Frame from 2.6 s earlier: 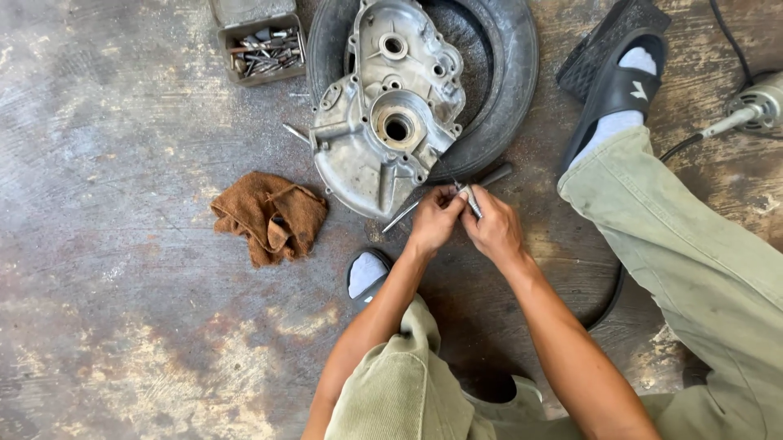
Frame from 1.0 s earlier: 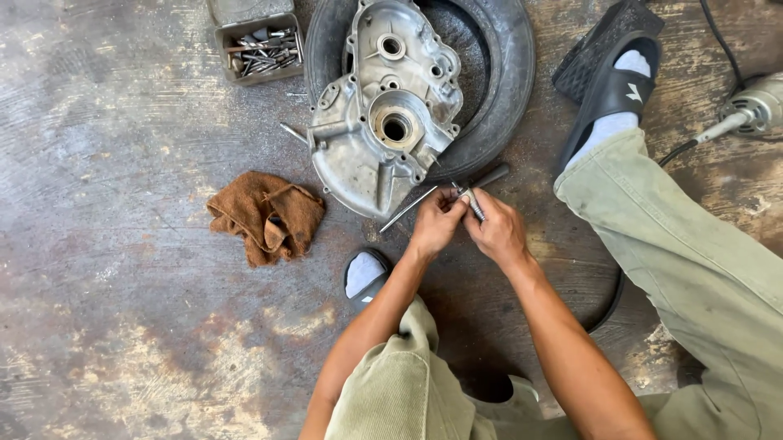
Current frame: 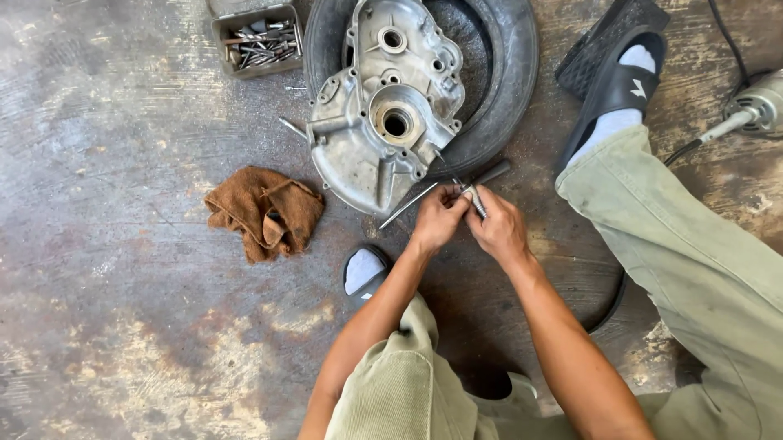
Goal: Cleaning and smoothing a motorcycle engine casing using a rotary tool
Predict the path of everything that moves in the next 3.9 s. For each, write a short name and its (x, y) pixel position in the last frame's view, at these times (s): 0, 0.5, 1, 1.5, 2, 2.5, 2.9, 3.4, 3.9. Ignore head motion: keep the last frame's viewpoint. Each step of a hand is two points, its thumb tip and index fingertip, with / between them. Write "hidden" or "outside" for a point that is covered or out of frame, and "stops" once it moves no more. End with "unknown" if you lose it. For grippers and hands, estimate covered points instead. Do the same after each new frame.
silver rotary tool handpiece with flexible shaft: (475, 200) (476, 199) (475, 205) (473, 199) (470, 197) (467, 196) (468, 192) (476, 137) (465, 104)
aluminium motorcycle engine casing: (385, 108) (385, 108) (385, 108) (385, 108) (385, 108) (385, 108) (385, 108) (388, 97) (383, 91)
left hand: (471, 198)/(464, 194) (472, 198)/(464, 195) (471, 198)/(463, 194) (467, 193)/(461, 188) (463, 192)/(459, 189) (462, 190)/(458, 188) (459, 191)/(455, 189) (355, 182)/(345, 190) (341, 146)/(326, 155)
right hand: (470, 209)/(470, 190) (470, 211)/(472, 190) (469, 210)/(469, 188) (466, 206)/(468, 184) (465, 206)/(466, 183) (464, 205)/(464, 183) (461, 205)/(464, 186) (456, 141)/(471, 140) (435, 118)/(456, 113)

